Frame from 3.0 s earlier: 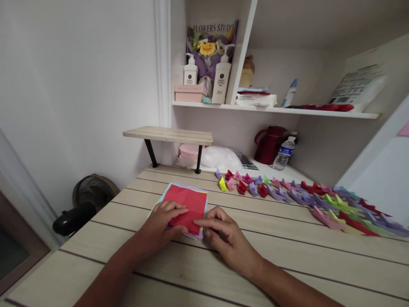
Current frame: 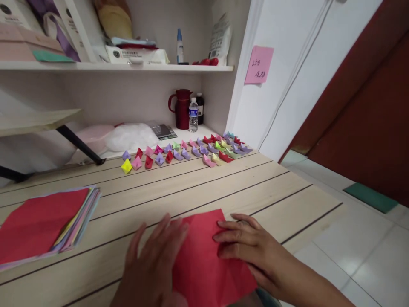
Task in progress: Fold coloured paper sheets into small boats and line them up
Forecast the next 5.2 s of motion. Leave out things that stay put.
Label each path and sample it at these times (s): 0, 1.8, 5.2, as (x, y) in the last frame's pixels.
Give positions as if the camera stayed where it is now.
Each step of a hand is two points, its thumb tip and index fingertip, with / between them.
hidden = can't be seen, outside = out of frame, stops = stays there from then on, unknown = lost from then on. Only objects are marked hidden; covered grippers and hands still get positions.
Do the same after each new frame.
red paper sheet: (206, 258) (205, 279) hidden
right hand: (240, 265)/(219, 262) (240, 285)/(234, 285) (199, 262)/(181, 227)

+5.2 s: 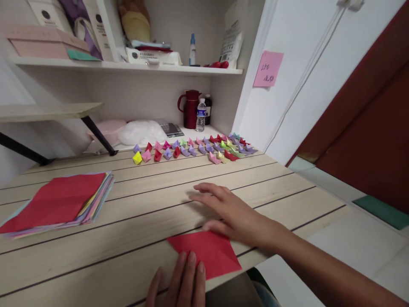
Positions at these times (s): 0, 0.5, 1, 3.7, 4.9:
red paper sheet: hidden (203, 258) (198, 254) (203, 252) (199, 247)
right hand: (204, 239)/(189, 208) (225, 276)/(215, 261) (207, 243)/(211, 239) (226, 296)/(203, 239) (216, 241)/(210, 242)

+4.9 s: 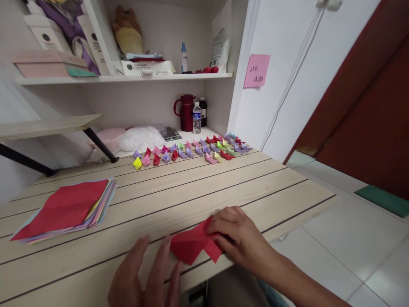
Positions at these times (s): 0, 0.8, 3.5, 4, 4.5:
red paper sheet: (197, 242) (200, 249) (189, 211) (205, 216) (211, 225)
right hand: (213, 236)/(207, 237) (218, 266)/(203, 247) (206, 223)/(199, 198) (214, 204)/(211, 190) (222, 225)/(217, 203)

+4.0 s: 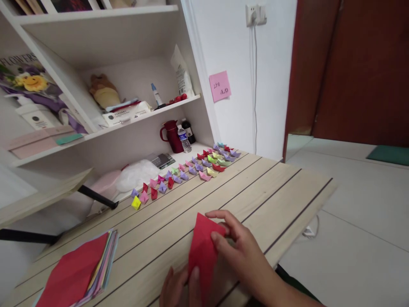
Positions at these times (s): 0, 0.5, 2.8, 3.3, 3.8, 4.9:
red paper sheet: (204, 252) (211, 260) (210, 281) (207, 289) (188, 282) (169, 215)
right hand: (210, 234)/(205, 219) (223, 256)/(212, 233) (222, 278)/(218, 259) outside/(218, 296) (189, 276)/(204, 264) (173, 201)/(181, 207)

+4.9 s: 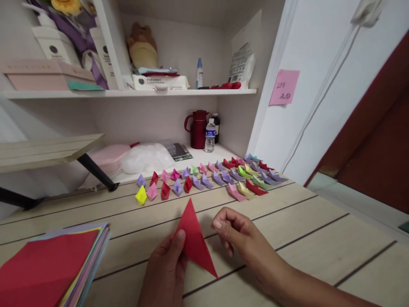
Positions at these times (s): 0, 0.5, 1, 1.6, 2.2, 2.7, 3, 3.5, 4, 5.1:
red paper sheet: (194, 240) (194, 234) (205, 246) (211, 248) (216, 250) (220, 255) (224, 262) (218, 251) outside outside
left hand: (194, 232)/(195, 233) (186, 227)/(190, 228) (198, 233)/(199, 233) (204, 237)/(210, 231) (209, 242)/(215, 246) (211, 243)/(219, 251) (214, 248)/(220, 253) (212, 242)/(216, 250) outside/(188, 280) outside

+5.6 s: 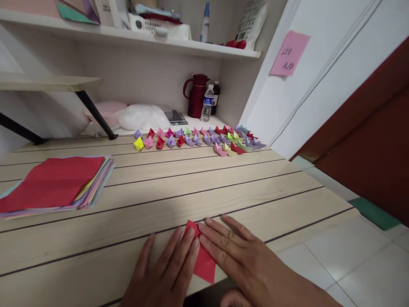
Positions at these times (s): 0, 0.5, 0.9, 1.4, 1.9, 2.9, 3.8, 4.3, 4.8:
red paper sheet: (201, 254) (202, 274) (205, 283) (204, 283) (199, 277) (200, 273) (198, 262) (199, 279) (212, 270)
left hand: (197, 286)/(199, 247) (195, 300)/(195, 266) (190, 293)/(196, 266) (186, 278)/(197, 267) (175, 283)/(181, 256) (190, 293)/(196, 267) (177, 282)/(198, 252) (180, 285)/(191, 252) (172, 295)/(157, 242)
right hand: outside/(198, 247) (219, 298)/(208, 275) (219, 295)/(207, 273) (215, 265)/(209, 266) (210, 258)/(201, 238) (207, 258)/(212, 261) (219, 302)/(206, 259) (212, 283)/(198, 260) (221, 287)/(217, 286)

